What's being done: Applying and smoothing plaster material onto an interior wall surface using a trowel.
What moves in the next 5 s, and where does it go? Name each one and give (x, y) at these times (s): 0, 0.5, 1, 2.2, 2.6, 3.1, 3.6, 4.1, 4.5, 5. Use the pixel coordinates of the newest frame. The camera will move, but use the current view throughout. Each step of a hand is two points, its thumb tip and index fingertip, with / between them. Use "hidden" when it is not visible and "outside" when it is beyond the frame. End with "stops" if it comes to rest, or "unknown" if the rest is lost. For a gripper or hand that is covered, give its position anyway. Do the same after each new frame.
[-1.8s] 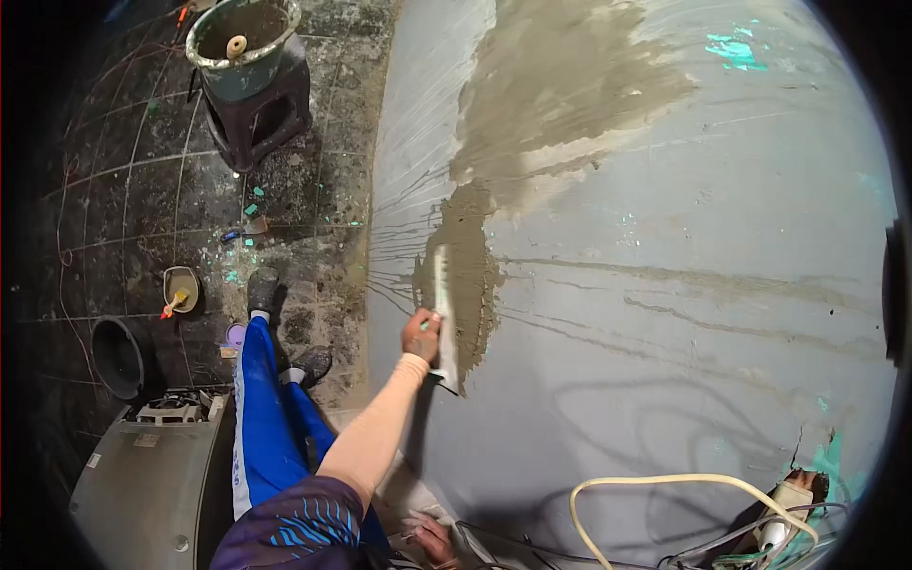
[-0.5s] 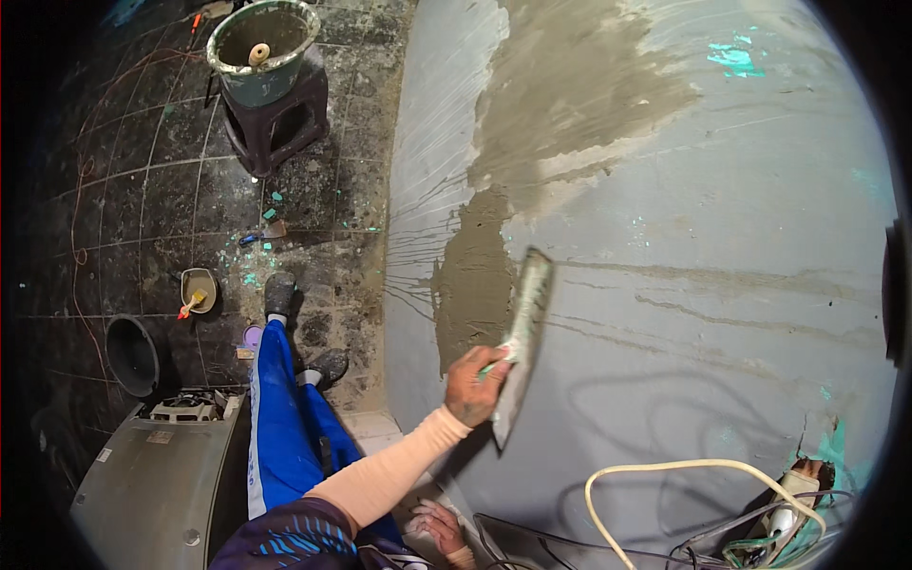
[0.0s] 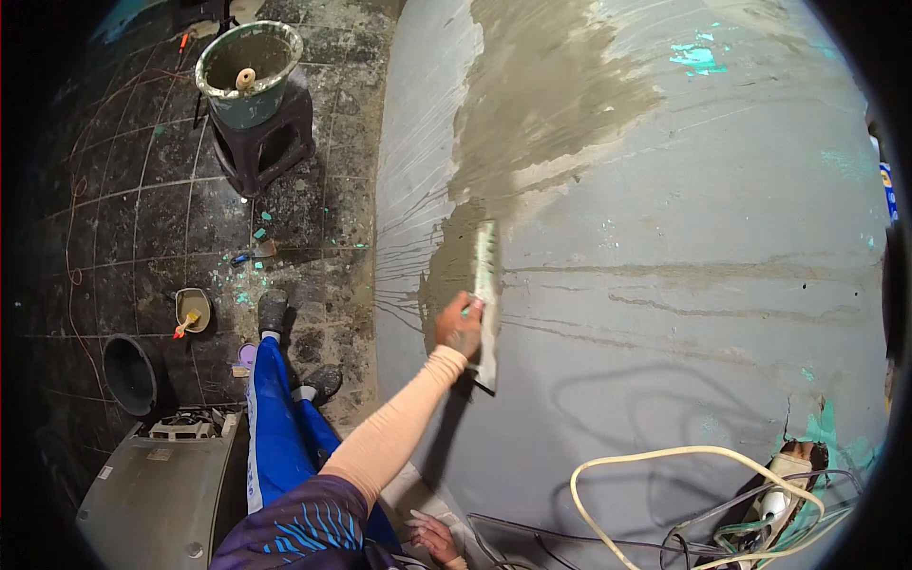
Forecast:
rectangular green plastering float: (486, 304) (453, 307) (519, 334) (458, 212) (467, 267) (472, 401) (446, 323) (457, 403) (427, 339) (508, 367)
left hand: (479, 303)/(475, 305) (443, 310)/(443, 311) (502, 346)/(500, 340) (443, 205)/(434, 213) (454, 260)/(444, 266) (463, 394)/(450, 397) (430, 318)/(424, 326) (447, 393)/(438, 402) (412, 331)/(416, 342) (488, 367)/(480, 379)
right hand: (420, 529)/(413, 514) (422, 524)/(413, 508) (419, 520)/(412, 506) (403, 523)/(392, 515) (405, 523)/(395, 513) (407, 515)/(395, 502) (409, 526)/(404, 510) stops

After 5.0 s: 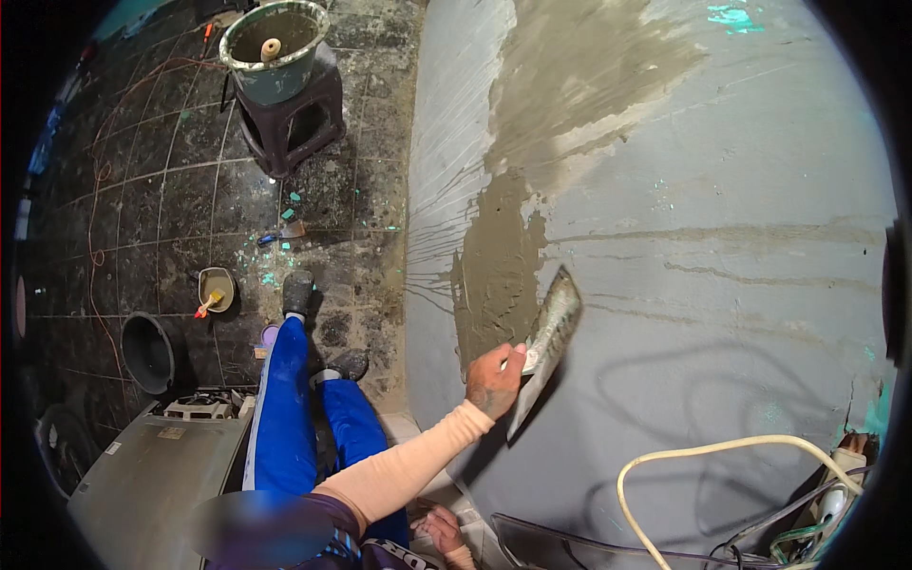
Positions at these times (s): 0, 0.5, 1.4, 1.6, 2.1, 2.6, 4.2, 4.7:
rectangular green plastering float: (543, 349) (443, 304) (470, 328) (490, 294) (430, 293) (442, 296) (431, 225) (449, 150)
left hand: (521, 348)/(512, 363) (428, 295)/(437, 307) (455, 314)/(463, 332) (477, 265)/(487, 290) (416, 275)/(419, 295) (430, 281)/(429, 299) (410, 208)/(440, 209) (419, 134)/(472, 139)
right hand: (430, 517)/(419, 506) (431, 517)/(421, 503) (427, 511)/(416, 498) (430, 507)/(418, 495) (437, 512)/(423, 498) (430, 517)/(418, 503) (433, 478)/(424, 459) (417, 446)/(409, 424)

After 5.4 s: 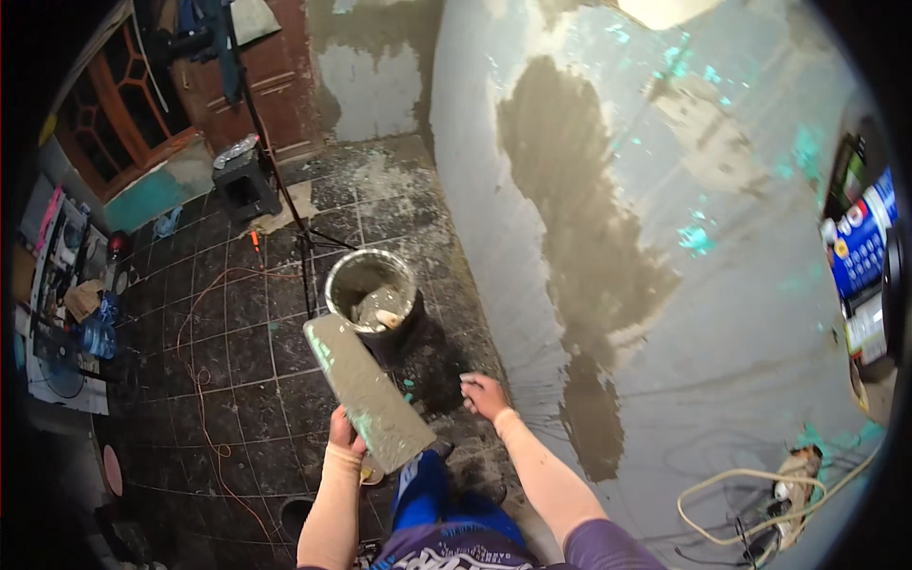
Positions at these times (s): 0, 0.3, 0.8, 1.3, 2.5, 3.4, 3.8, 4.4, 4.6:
rectangular green plastering float: (368, 395) (321, 407) (334, 407) (339, 359) (336, 280) (335, 310) (344, 302) stops
pointed trowel with wooden handle: (385, 315) (387, 304) (392, 307) (396, 311) (370, 304) (377, 292) (364, 308) (380, 294) (363, 302)
left hand: (354, 398)/(371, 393) (284, 409)/(310, 392) (298, 408)/(322, 391) (303, 344)/(331, 336) (308, 263)/(334, 265) (319, 284)/(340, 290) (326, 276)/(347, 285) (324, 280)/(343, 288) (327, 288)/(340, 290)
right hand: (463, 388)/(460, 382) (386, 315)/(400, 305) (424, 345)/(422, 325) (424, 350)/(430, 354) (432, 363)/(418, 327) (403, 345)/(407, 320) (394, 368)/(397, 339) (399, 348)/(406, 323) (389, 372)/(397, 343)

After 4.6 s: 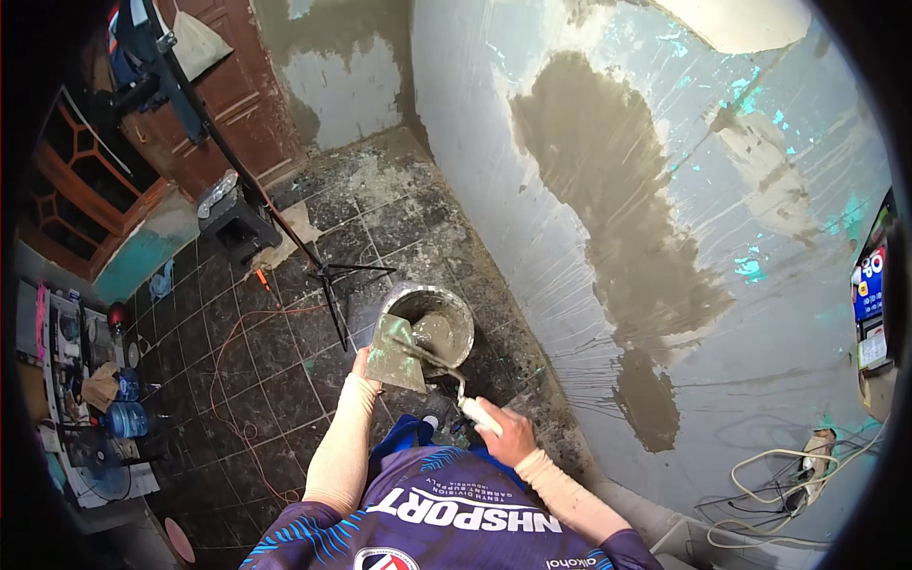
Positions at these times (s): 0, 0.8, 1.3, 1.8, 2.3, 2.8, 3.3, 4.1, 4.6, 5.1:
rectangular green plastering float: (395, 355) (373, 356) (372, 359) (371, 357) (391, 357) (449, 383) (509, 396) (502, 353) (501, 368) (491, 371)
pointed trowel with wooden handle: (442, 372) (438, 351) (441, 356) (440, 351) (477, 362) (602, 443) (579, 399) (599, 409) (558, 347) (618, 336)
left hand: (373, 341)/(388, 339) (357, 349)/(373, 345) (350, 347)/(365, 343) (349, 346)/(364, 344) (370, 347)/(387, 346) (430, 375)/(449, 375) (473, 399)/(486, 389) (498, 357)/(501, 332) (509, 379)/(515, 347) (501, 385)/(501, 353)
right hand: (482, 427)/(482, 400) (457, 391)/(460, 371) (451, 396)/(457, 376) (450, 399)/(457, 378) (483, 410)/(483, 400) (605, 482)/(603, 476) (624, 430)/(595, 428) (650, 425)/(641, 435) (624, 383)/(604, 383) (624, 407)/(630, 390)

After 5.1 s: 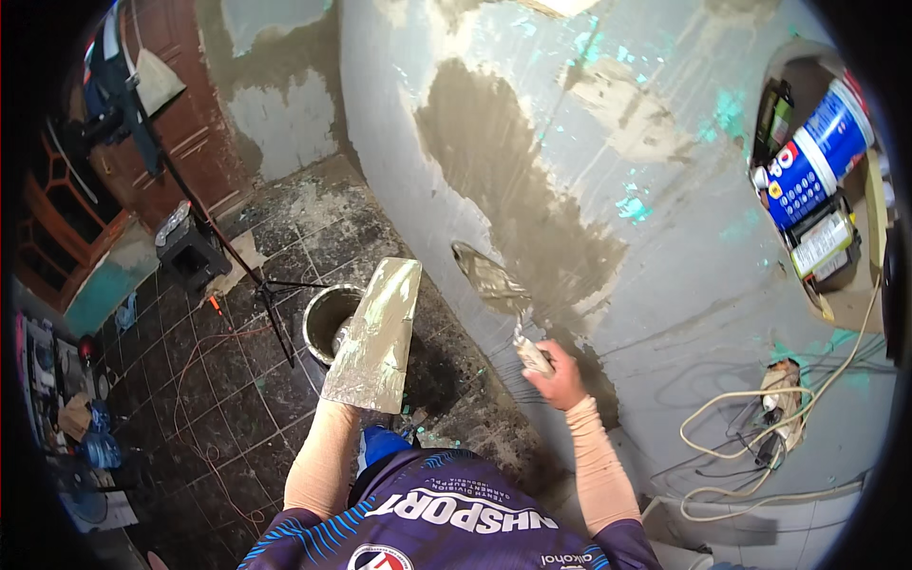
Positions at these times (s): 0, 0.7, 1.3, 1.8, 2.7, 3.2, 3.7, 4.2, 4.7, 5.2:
rectangular green plastering float: (376, 336) (389, 348) (363, 441) (363, 464) (407, 455) (401, 451) (426, 446) (412, 456) stops
pointed trowel with wooden handle: (504, 298) (519, 405) (577, 455) (586, 442) (581, 451) (590, 445) (596, 453) (591, 444) (603, 444) (601, 438)
left hand: (387, 349)/(384, 319) (392, 353)/(393, 328) (333, 445)/(336, 424) (334, 473)/(335, 452) (382, 455)/(384, 431) (376, 454)/(372, 431) (393, 440)/(411, 421) (377, 451)/(397, 431) stops
right hand: (524, 369)/(529, 351) (534, 443)/(536, 421) (586, 479)/(589, 469) (593, 467)/(596, 463) (597, 482)/(597, 473) (600, 479)/(601, 473) (612, 490)/(611, 481) (599, 474)/(601, 468) (614, 485)/(615, 475) (612, 473)/(614, 465)

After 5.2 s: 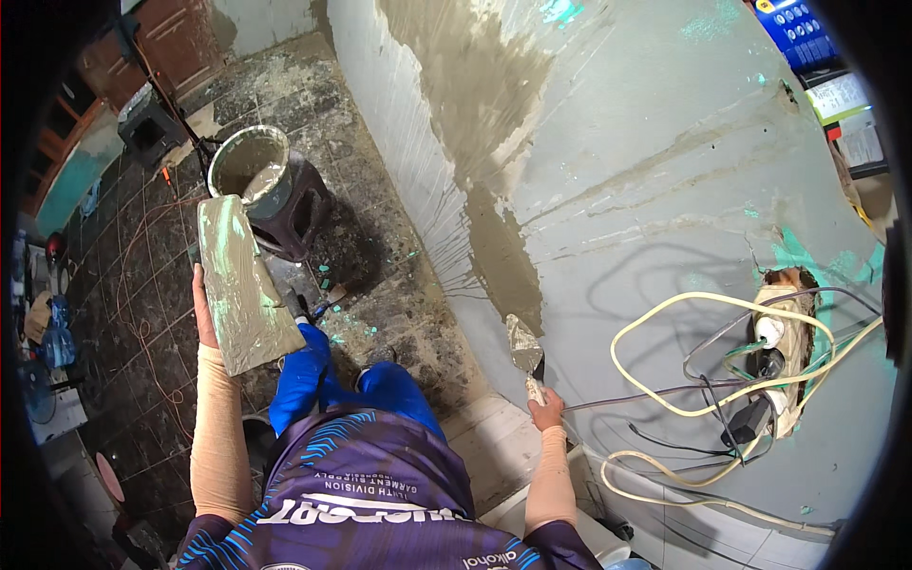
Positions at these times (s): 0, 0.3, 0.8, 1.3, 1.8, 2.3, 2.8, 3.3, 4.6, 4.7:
rectangular green plastering float: (244, 286) (248, 282) (245, 285) (228, 294) (227, 257) (229, 217) (206, 172) (194, 181) (236, 305) (235, 303)
pointed trowel with wooden handle: (526, 353) (531, 343) (506, 352) (517, 340) (414, 281) (289, 192) (287, 145) (407, 290) (486, 302) (489, 293)
right hand: (531, 401)/(536, 391) (534, 396)/(541, 385) (521, 411)/(525, 395) (523, 393)/(527, 380) (429, 353)/(439, 330) (336, 266)/(332, 227) (326, 215)/(323, 185) (420, 339)/(421, 308) (492, 331)/(501, 331) (493, 325)/(501, 325)

